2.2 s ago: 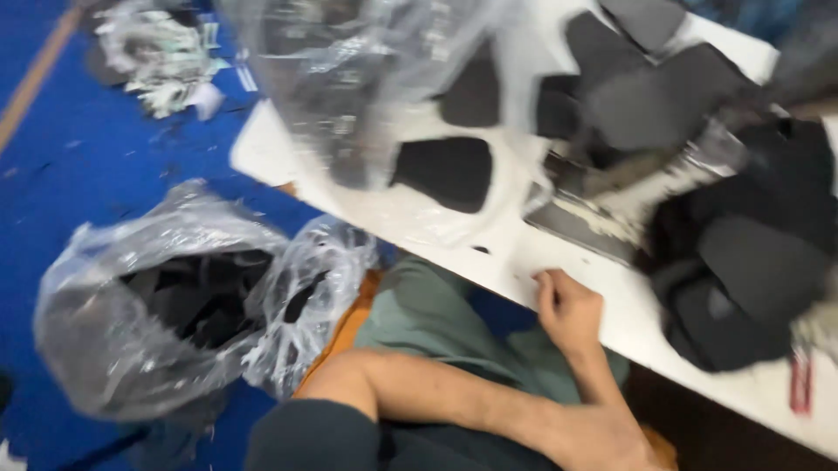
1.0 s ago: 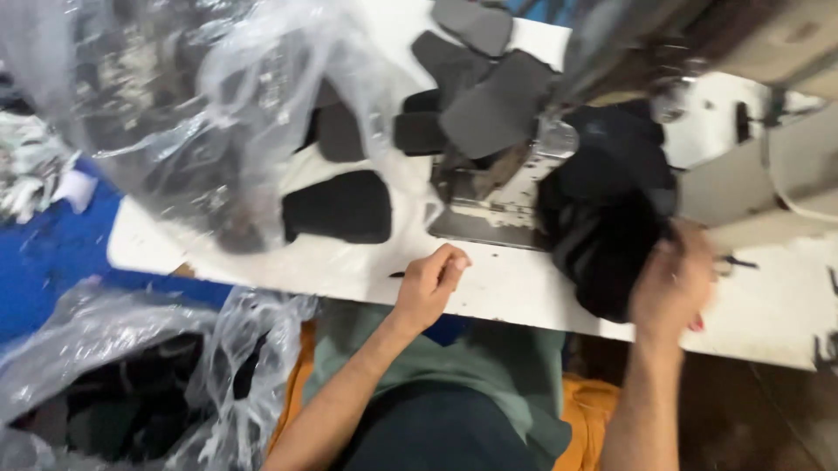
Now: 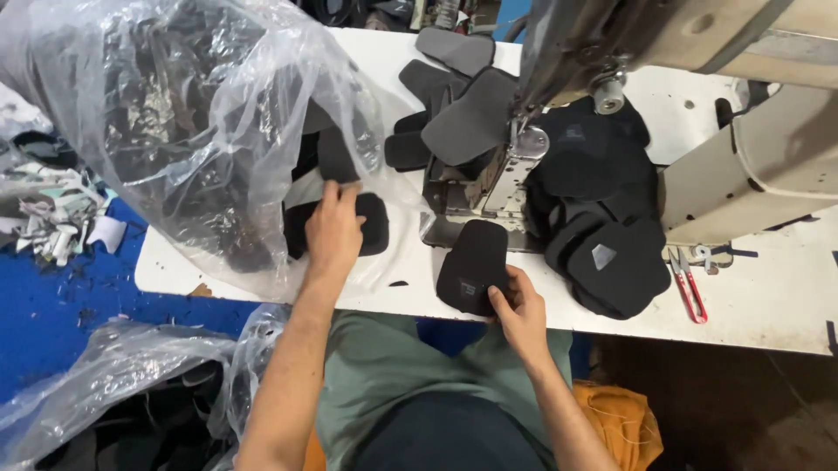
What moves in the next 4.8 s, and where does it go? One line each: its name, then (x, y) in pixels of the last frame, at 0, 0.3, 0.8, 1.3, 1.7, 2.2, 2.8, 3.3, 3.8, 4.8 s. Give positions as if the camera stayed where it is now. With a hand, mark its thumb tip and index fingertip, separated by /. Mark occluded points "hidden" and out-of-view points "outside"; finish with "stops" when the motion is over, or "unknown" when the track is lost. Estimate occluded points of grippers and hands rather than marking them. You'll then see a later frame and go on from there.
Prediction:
grey foam shoe-tongue piece: (351, 225) (351, 230) (451, 267) (456, 265) (456, 267) (473, 212) (468, 145) (476, 129) (478, 108) (446, 133)
left hand: (359, 220)/(356, 187) (354, 265)/(362, 266) (426, 293)/(439, 288) (429, 293)/(441, 289) (420, 301)/(440, 293) (467, 256)/(480, 227) (458, 175)/(476, 130) (462, 161)/(482, 118) (464, 142)/(484, 98) (481, 174)/(467, 127)
right hand: (492, 288)/(497, 266) (486, 290)/(483, 268) (490, 287)/(481, 269) (488, 286)/(476, 268) (479, 288)/(475, 270) (505, 240)/(505, 213) (508, 165)/(540, 129) (784, 193)/outside (802, 188)/outside (790, 213)/outside

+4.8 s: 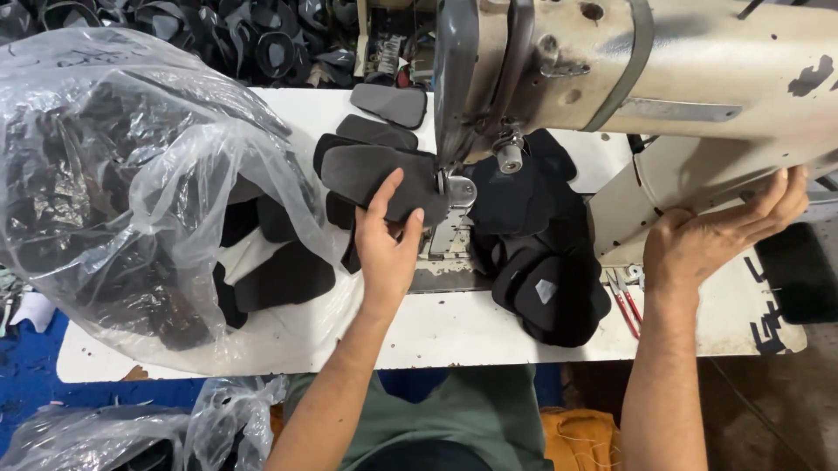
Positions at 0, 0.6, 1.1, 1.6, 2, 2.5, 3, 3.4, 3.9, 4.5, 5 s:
grey foam shoe-tongue piece: (381, 181) (385, 199) (406, 220) (415, 195) (410, 170) stops
grey foam shoe-tongue piece: (284, 276) (284, 276) (284, 276) (284, 276) (284, 276) (284, 276) (284, 271) (304, 279) (417, 293) (413, 296) (406, 245)
black fabric shoe-tongue piece: (513, 199) (513, 199) (513, 199) (513, 199) (513, 199) (529, 215) (523, 254) (443, 313) hidden hidden hidden
left hand: (421, 213)/(402, 173) (435, 246)/(401, 194) (481, 291)/(433, 224) (465, 266)/(434, 216) (415, 219)/(394, 183) (443, 331)/(441, 308) (303, 296)/(296, 282) (302, 321)/(300, 301) (410, 320)/(408, 304) (410, 324)/(408, 305) (417, 286)/(419, 253)
right hand: (694, 221)/(773, 176) (695, 226)/(767, 177) (698, 226)/(770, 177) (684, 214)/(752, 196) (553, 209)/(552, 183) (491, 176)/(482, 154) (560, 255)/(576, 237) (474, 312)/(477, 300) (447, 316)/(435, 306) (440, 317)/(433, 307) (450, 268)/(446, 244)

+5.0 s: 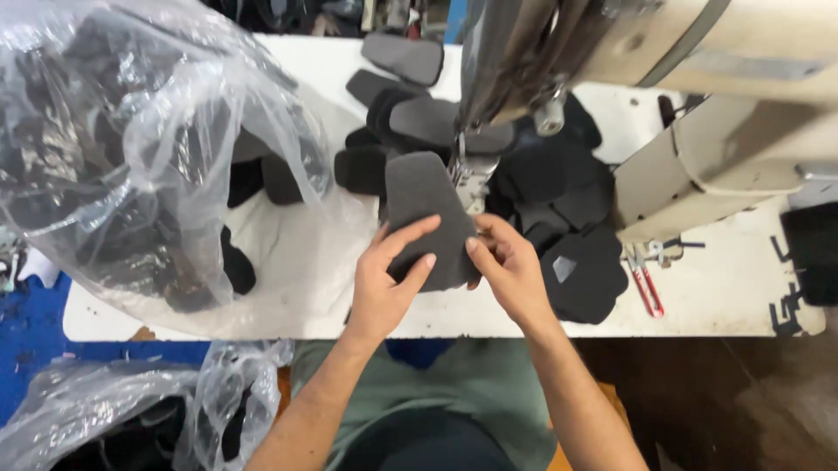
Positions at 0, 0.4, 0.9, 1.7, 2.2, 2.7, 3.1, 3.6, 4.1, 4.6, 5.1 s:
grey foam shoe-tongue piece: (429, 218) (432, 152) (441, 139) (437, 122) (407, 170) (402, 150) (401, 139) (403, 165) (428, 187) (422, 161) (451, 113)
left hand: (434, 263)/(437, 227) (424, 188)/(429, 139) (419, 174)/(427, 131) (421, 159)/(427, 114) (435, 205)/(423, 162) (444, 181)/(425, 140) (444, 165)/(424, 125) (449, 211)/(419, 155) (483, 256)/(458, 196) (479, 230)/(460, 172) (433, 141)/(423, 86)
right hand: (468, 244)/(464, 218) (466, 174)/(489, 127) (750, 177)/(808, 145) (752, 192)/outside (749, 179)/(837, 152) (748, 173)/outside (754, 174)/outside (752, 190)/outside (745, 198)/(837, 151) (738, 196)/(815, 155) (732, 207)/(805, 165)

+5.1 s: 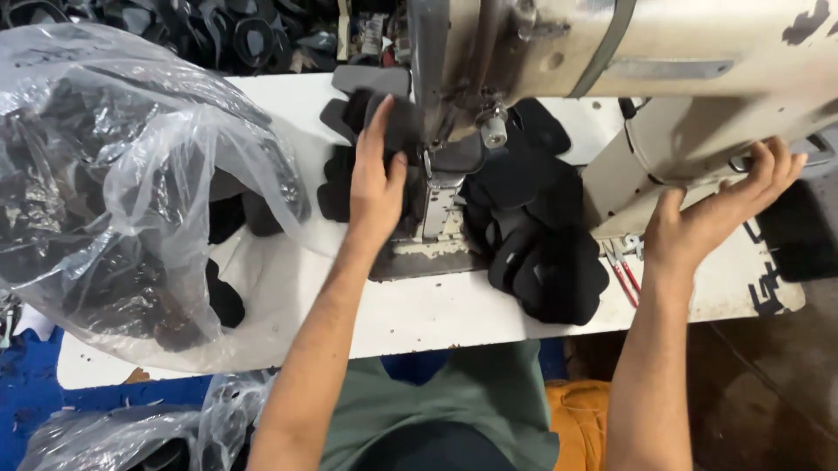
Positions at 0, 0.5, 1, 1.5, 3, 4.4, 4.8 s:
grey foam shoe-tongue piece: (412, 131) (411, 152) (411, 152) (411, 152) (411, 152) (411, 152) hidden
grey foam shoe-tongue piece: (263, 212) (263, 212) (263, 212) (263, 212) (410, 284) (407, 279) (387, 202)
black fabric shoe-tongue piece: (516, 177) (516, 177) (503, 211) (483, 277) (439, 289) hidden hidden
left hand: (402, 157)/(385, 109) (388, 224)/(388, 209) (396, 287)/(394, 269) (330, 300)/(332, 287) (408, 319)/(409, 304) (412, 317)/(413, 286) (402, 233)/(393, 195)
right hand: (689, 194)/(745, 150) (480, 185)/(499, 160) (500, 175)/(508, 174) (576, 260)/(574, 256) (449, 300)/(439, 282) (440, 295)/(433, 278) (427, 206)/(447, 150)

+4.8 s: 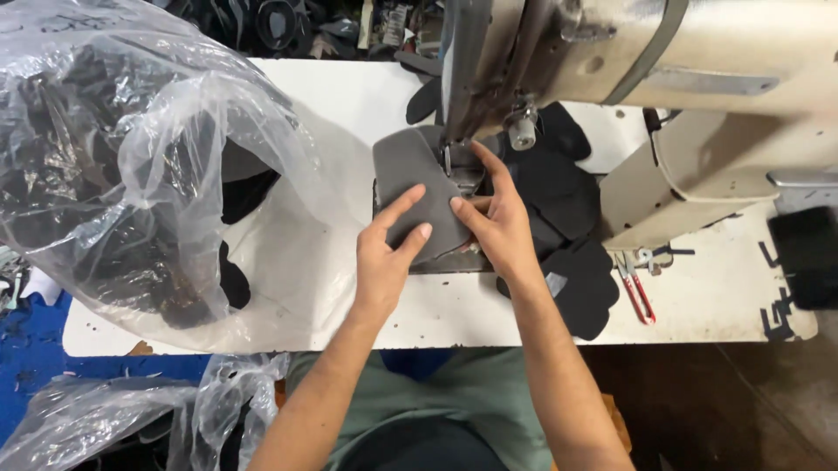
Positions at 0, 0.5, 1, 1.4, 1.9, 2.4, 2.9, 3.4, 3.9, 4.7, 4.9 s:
grey foam shoe-tongue piece: (416, 196) (413, 166) (422, 161) (420, 140) (401, 171) (398, 179) (398, 160) (404, 178) (428, 200) (437, 159) (427, 160)
left hand: (427, 228)/(421, 190) (410, 200)/(417, 163) (420, 196)/(425, 157) (422, 173)/(423, 133) (422, 205)/(414, 170) (423, 205)/(414, 173) (424, 192)/(410, 155) (454, 235)/(409, 180) (494, 265)/(434, 207) (472, 221)/(429, 175) (423, 229)/(391, 185)
right hand: (454, 203)/(477, 149) (535, 204)/(549, 159) (709, 190)/(786, 169) (725, 196)/(804, 162) (727, 202)/(797, 173) (732, 201)/(805, 163) (731, 202)/(804, 161) (731, 202)/(800, 162) (708, 186)/(806, 161) (700, 200)/(772, 169) (641, 199)/(659, 166)

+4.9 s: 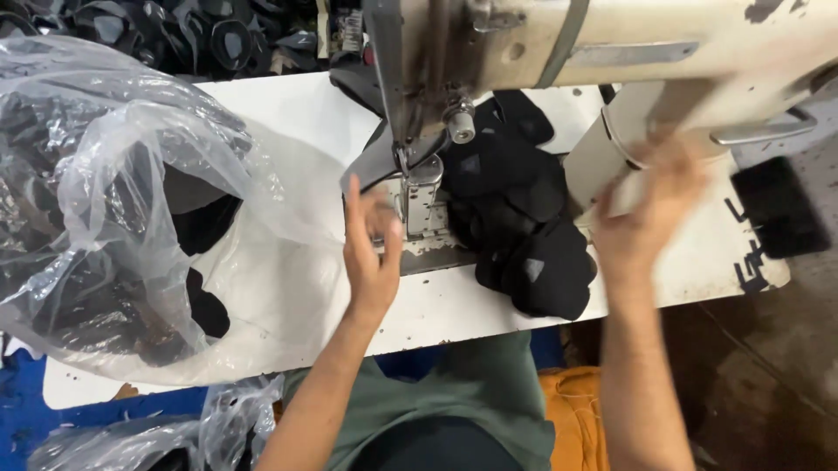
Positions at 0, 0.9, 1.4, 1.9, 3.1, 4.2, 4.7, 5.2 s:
grey foam shoe-tongue piece: (192, 191) (162, 201) (304, 315) (401, 272) (395, 273) (374, 171) (371, 160) (356, 149)
black fabric shoe-tongue piece: (495, 162) (448, 280) (427, 284) (431, 270) hidden hidden hidden hidden
left hand: (399, 225)/(362, 183) (235, 209)/(206, 191) (311, 316)/(299, 296) (404, 309)/(397, 289) (402, 312)/(405, 284) (384, 200)/(387, 161) (382, 189)/(388, 149) (383, 176)/(372, 138)
right hand: (617, 175)/(629, 140) (502, 291)/(480, 265) (458, 298)/(472, 258) (447, 298)/(436, 288) (444, 294)/(433, 279) (699, 175)/(737, 137) (693, 187)/(766, 137) (704, 198)/(767, 139)

